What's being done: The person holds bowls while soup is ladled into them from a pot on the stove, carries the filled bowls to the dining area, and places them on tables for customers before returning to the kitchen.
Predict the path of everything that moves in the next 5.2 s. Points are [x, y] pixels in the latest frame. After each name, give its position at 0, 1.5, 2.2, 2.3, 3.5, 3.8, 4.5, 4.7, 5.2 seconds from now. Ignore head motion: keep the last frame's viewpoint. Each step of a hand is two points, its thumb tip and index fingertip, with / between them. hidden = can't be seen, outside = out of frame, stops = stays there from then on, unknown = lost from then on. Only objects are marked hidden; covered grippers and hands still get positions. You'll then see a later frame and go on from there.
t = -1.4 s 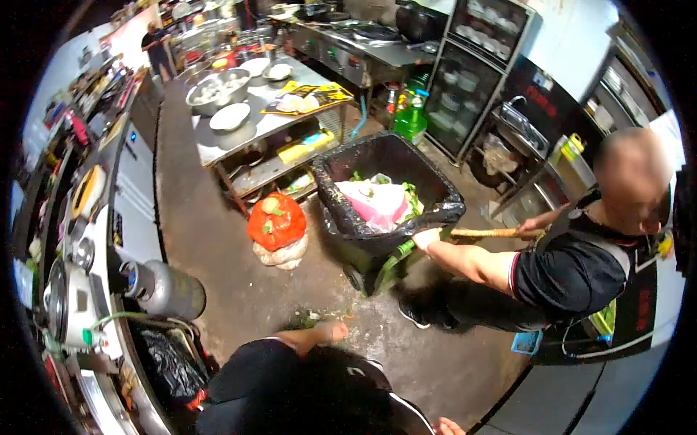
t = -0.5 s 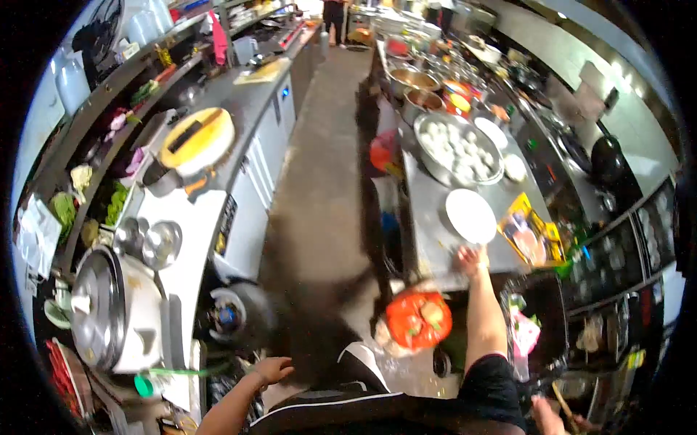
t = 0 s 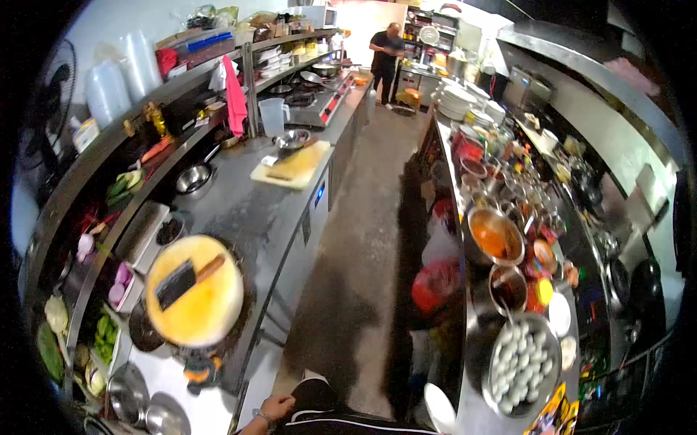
large white bowl: [440, 408] [344, 62] [352, 61] [352, 61] [348, 61] stops
left hand: [297, 398]/[296, 398] [347, 71]/[340, 72] [357, 70]/[354, 73] [357, 70]/[353, 72] [352, 70]/[347, 71] [349, 72]/[346, 76] [344, 71]/[342, 74] stops
right hand: [442, 416]/[436, 415] [346, 70]/[342, 64] [338, 57]/[336, 57] [340, 58]/[338, 58] [343, 53]/[340, 54] [339, 54]/[337, 57] [347, 44]/[346, 48] [352, 48]/[351, 52] [343, 53]/[342, 56]

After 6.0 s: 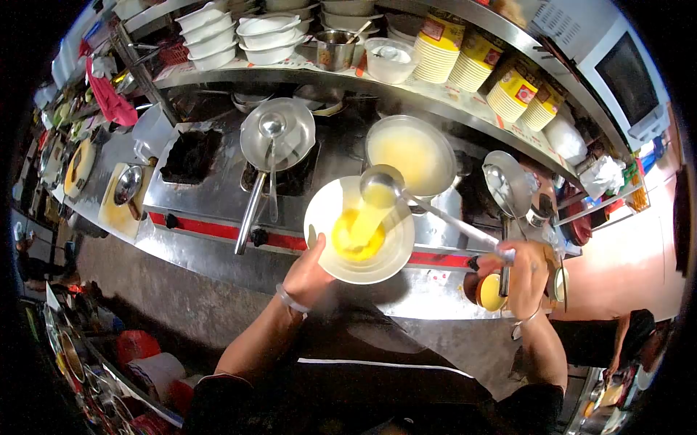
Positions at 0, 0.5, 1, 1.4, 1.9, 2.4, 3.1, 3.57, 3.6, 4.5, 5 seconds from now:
long metal ladle: [433, 211] [442, 192] [457, 181] [442, 205] [430, 181] [451, 180] [444, 185] [447, 184] [451, 183] stops
left hand: [323, 235]/[347, 233] [316, 242]/[337, 236] [328, 239]/[349, 235] [318, 240]/[341, 234] [310, 244]/[327, 237] [320, 240]/[343, 236] [313, 240]/[336, 236] stops
right hand: [518, 254]/[499, 248] [492, 194]/[481, 199] [545, 184]/[525, 189] [505, 259]/[493, 248] [479, 177]/[464, 183] [532, 179]/[511, 184] [494, 205]/[483, 204] [519, 181]/[500, 186] [522, 180]/[503, 185] [508, 193]/[494, 196] [528, 175]/[510, 182]

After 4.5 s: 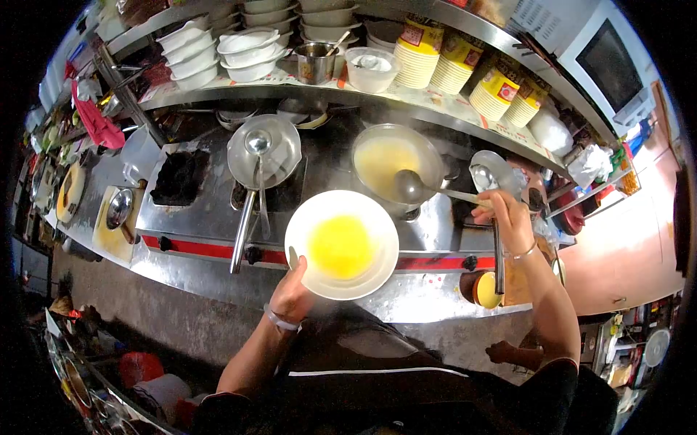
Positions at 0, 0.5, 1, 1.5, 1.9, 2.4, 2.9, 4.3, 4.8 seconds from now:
large white bowl: [341, 245] [344, 243] [345, 240] [340, 242] [344, 243] [351, 239] [342, 243] [346, 242] [333, 260]
long metal ladle: [441, 191] [441, 187] [419, 213] [418, 188] [432, 188] [431, 207] [432, 196] [419, 190] [405, 184]
left hand: [302, 256]/[323, 248] [306, 253]/[326, 249] [307, 250]/[330, 246] [300, 253]/[320, 245] [305, 255]/[325, 249] [313, 250]/[339, 247] [303, 255]/[323, 247] [302, 249]/[328, 241] [283, 268]/[309, 271]
right hand: [495, 194]/[482, 198] [514, 175]/[497, 182] [509, 241]/[486, 240] [467, 191]/[457, 196] [503, 176]/[485, 184] [522, 224]/[502, 227] [480, 198]/[470, 200] [432, 239]/[431, 224] [398, 295]/[382, 288]

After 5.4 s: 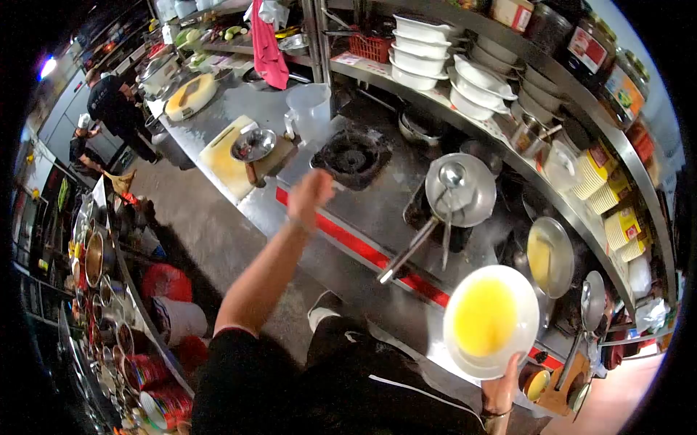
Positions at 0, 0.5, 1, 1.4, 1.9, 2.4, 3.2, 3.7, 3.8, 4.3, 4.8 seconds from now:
large white bowl: [490, 322] [488, 348] [471, 390] outside outside outside outside hidden hidden hidden [649, 340]
small orange patterned bowl: [535, 383] [535, 383] [535, 383] [535, 383] [535, 383] [537, 385] [566, 410] [602, 415] [605, 413] [627, 385] [647, 323]
white soup spoon: hidden hidden [451, 411] outside outside outside hidden hidden hidden hidden hidden
left hand: [316, 171]/[325, 176] [295, 124]/[295, 128] [413, 297]/[411, 302] [487, 325]/[479, 336] [486, 326]/[472, 328] [531, 389]/[526, 387] [565, 418]/[560, 411] [605, 417]/[601, 415] [608, 414]/[605, 413] [630, 384]/[626, 384] [649, 323]/[645, 323]
right hand: [520, 354]/[506, 338] [484, 386]/[477, 378] [471, 429]/[463, 410] outside outside outside unknown

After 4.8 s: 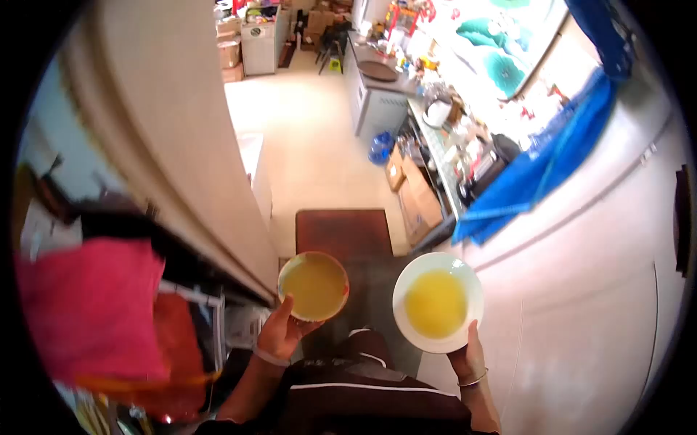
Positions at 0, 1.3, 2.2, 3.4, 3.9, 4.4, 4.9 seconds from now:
large white bowl: [438, 302] [274, 45] [214, 28] [186, 25] stops
small orange patterned bowl: [313, 286] [238, 67] [192, 44] [174, 34] [177, 30] [178, 29] [174, 33]
left hand: [285, 296]/[302, 289] [234, 68]/[237, 71] [190, 45]/[192, 47] [172, 35]/[174, 36] stops
right hand: [475, 321]/[455, 312] [289, 45]/[285, 51] [223, 28]/[221, 32] [192, 24]/[191, 27] [192, 21]/[192, 23] [191, 18]/[191, 20] [187, 19]/[186, 22]

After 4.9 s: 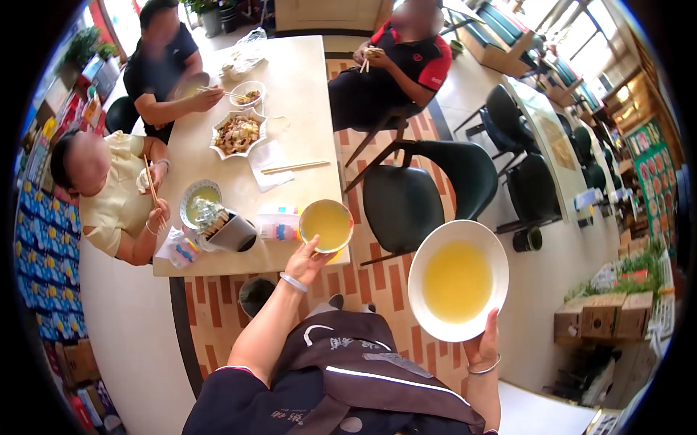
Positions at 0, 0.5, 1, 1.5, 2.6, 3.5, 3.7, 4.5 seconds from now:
large white bowl: [458, 281] [463, 196] [456, 172] [407, 108] [301, 68] [295, 76] [295, 76] hidden
small orange patterned bowl: [326, 225] [320, 196] [320, 194] [320, 194] [320, 194] [320, 194] [320, 194] hidden
left hand: [316, 238]/[321, 233] [321, 209]/[318, 206] [332, 204]/[336, 212] [372, 130]/[368, 119] [287, 87]/[283, 83] [367, 279]/[363, 280] [342, 369]/[348, 372] outside
right hand: [498, 308]/[476, 291] [502, 213]/[477, 209] [488, 185]/[466, 187] [427, 119]/[409, 126] [322, 68]/[316, 76] [422, 253]/[428, 260] [385, 292]/[389, 299] [170, 392]/[176, 391]

